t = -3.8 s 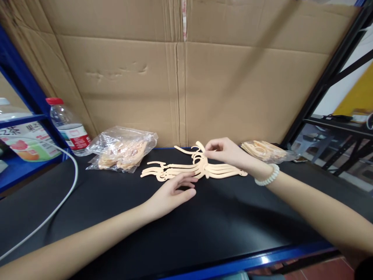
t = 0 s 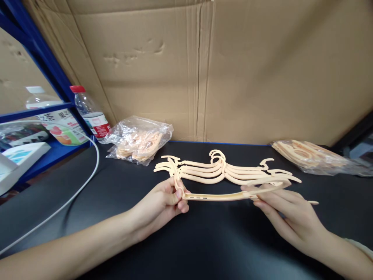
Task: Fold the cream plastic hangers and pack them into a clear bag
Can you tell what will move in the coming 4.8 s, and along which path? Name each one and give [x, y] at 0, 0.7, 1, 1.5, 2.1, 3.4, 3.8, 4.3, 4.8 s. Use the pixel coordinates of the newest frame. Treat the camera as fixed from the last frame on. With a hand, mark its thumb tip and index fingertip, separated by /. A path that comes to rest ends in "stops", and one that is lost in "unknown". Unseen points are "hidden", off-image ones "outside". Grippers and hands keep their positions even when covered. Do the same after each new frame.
cream plastic folding hanger: [249, 194] [248, 187] [246, 183] [251, 172] [238, 173] [228, 172] [225, 163] stops
left hand: [191, 198]/[184, 193] [191, 192]/[179, 191] [189, 189]/[178, 190] [192, 187]/[181, 191] [206, 251]/[213, 260] [205, 221]/[210, 187] [206, 207]/[209, 181] [206, 204]/[210, 179] [205, 202]/[207, 178]
right hand: [259, 200]/[249, 201] [262, 201]/[253, 192] [259, 197]/[251, 190] [261, 191]/[255, 186] [254, 188]/[249, 186] [238, 189]/[234, 164] [232, 175]/[229, 155] [230, 172]/[227, 153] [238, 165]/[230, 155]

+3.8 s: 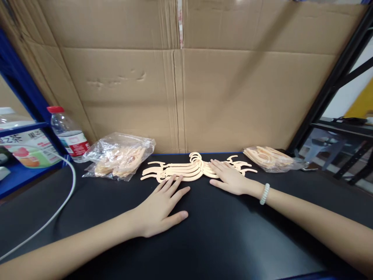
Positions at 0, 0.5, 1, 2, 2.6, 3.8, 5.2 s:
left hand: [186, 214]/[189, 190] [185, 212]/[190, 188] [185, 210]/[188, 187] [179, 207]/[185, 208] [182, 206]/[185, 207] [178, 206]/[188, 209] [178, 207]/[187, 209]
right hand: [209, 182]/[207, 164] [208, 180]/[206, 163] [215, 172]/[208, 165] [222, 181]/[216, 184] [224, 184]/[214, 186] [229, 176]/[223, 172] [226, 178]/[223, 179]

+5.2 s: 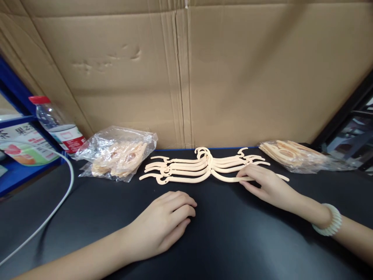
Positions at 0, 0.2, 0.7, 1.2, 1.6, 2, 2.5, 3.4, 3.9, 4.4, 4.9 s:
cream plastic folding hanger: [210, 171] [210, 166] [229, 144] [217, 159] [207, 171] [205, 167] [206, 167] [206, 169] [214, 177] [213, 209] [204, 220]
left hand: [186, 219]/[197, 221] [185, 217]/[196, 216] [179, 194]/[181, 176] [172, 180]/[165, 162] [181, 190]/[188, 184] [180, 185]/[185, 182] [181, 186]/[185, 185] [180, 183]/[183, 182] [181, 186]/[178, 187] [185, 187]/[185, 188] [192, 196]/[192, 197]
right hand: [243, 180]/[239, 182] [245, 178]/[240, 177] [252, 166]/[247, 155] [247, 176]/[238, 168] [240, 185]/[230, 177] [244, 174]/[247, 175] [253, 176]/[241, 169] [237, 184]/[232, 176] [247, 175]/[251, 177] [243, 183]/[245, 184] [231, 224]/[215, 210]

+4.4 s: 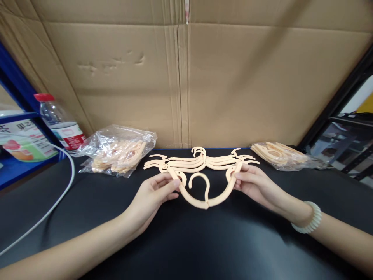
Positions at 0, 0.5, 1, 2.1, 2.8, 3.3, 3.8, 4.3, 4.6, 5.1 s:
cream plastic folding hanger: [206, 198] [199, 206] [202, 208] [202, 209] [202, 201] [204, 203] [203, 203] [202, 201] stops
left hand: [182, 179]/[183, 180] [189, 186]/[189, 188] [191, 189]/[192, 188] [194, 196]/[192, 185] [192, 208]/[195, 189] [190, 217]/[201, 202] [190, 218]/[202, 203] [190, 219]/[202, 205] [190, 220]/[202, 204] [189, 223]/[203, 206]
right hand: [233, 175]/[235, 176] [221, 207]/[208, 197] [220, 204]/[209, 199] [222, 220]/[203, 200] [217, 223]/[201, 192] [215, 219]/[203, 187] [218, 214]/[204, 198] [219, 216]/[203, 195] stops

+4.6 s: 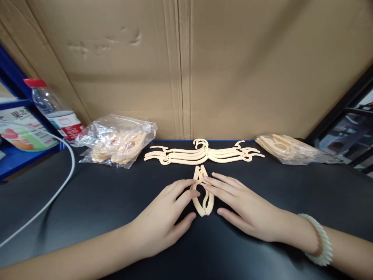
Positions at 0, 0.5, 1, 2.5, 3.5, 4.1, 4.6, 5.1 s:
cream plastic folding hanger: [208, 159] [208, 159] [208, 159] [208, 159] [209, 156] [222, 136] [204, 150] [202, 151]
left hand: [190, 213]/[203, 198] [189, 216]/[204, 199] [189, 216]/[204, 202] [183, 192]/[191, 182] [180, 194]/[193, 189] [172, 172]/[167, 160] [177, 179]/[180, 157] [177, 173]/[182, 167]
right hand: [220, 209]/[203, 187] [219, 212]/[202, 189] [220, 211]/[201, 190] [232, 179]/[219, 166] [239, 162]/[237, 163] [246, 154]/[246, 145] [238, 167]/[232, 160] [241, 164]/[238, 162]

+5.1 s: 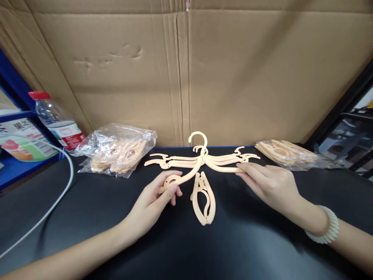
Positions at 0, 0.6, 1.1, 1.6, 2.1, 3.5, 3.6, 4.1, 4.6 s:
cream plastic folding hanger: [204, 199] [204, 199] [204, 199] [204, 199] [204, 199] hidden hidden [205, 199] [197, 195]
cream plastic folding hanger: [202, 159] [204, 158] [203, 169] [211, 213] [207, 207] [206, 213] [205, 211] [225, 189] [221, 190]
left hand: [178, 182]/[182, 176] [179, 185]/[183, 185] [172, 173]/[168, 177] [191, 190]/[188, 198] [199, 205]/[198, 198] [200, 205]/[201, 200] [200, 205]/[205, 198] [199, 254]/[214, 211] [195, 251]/[205, 206]
right hand: [242, 172]/[239, 170] [246, 172]/[233, 166] [240, 171]/[234, 162] [230, 194]/[235, 193] [228, 236]/[208, 201] [236, 253]/[211, 222] [234, 249]/[209, 220] [231, 184]/[220, 185] [226, 205]/[215, 186]

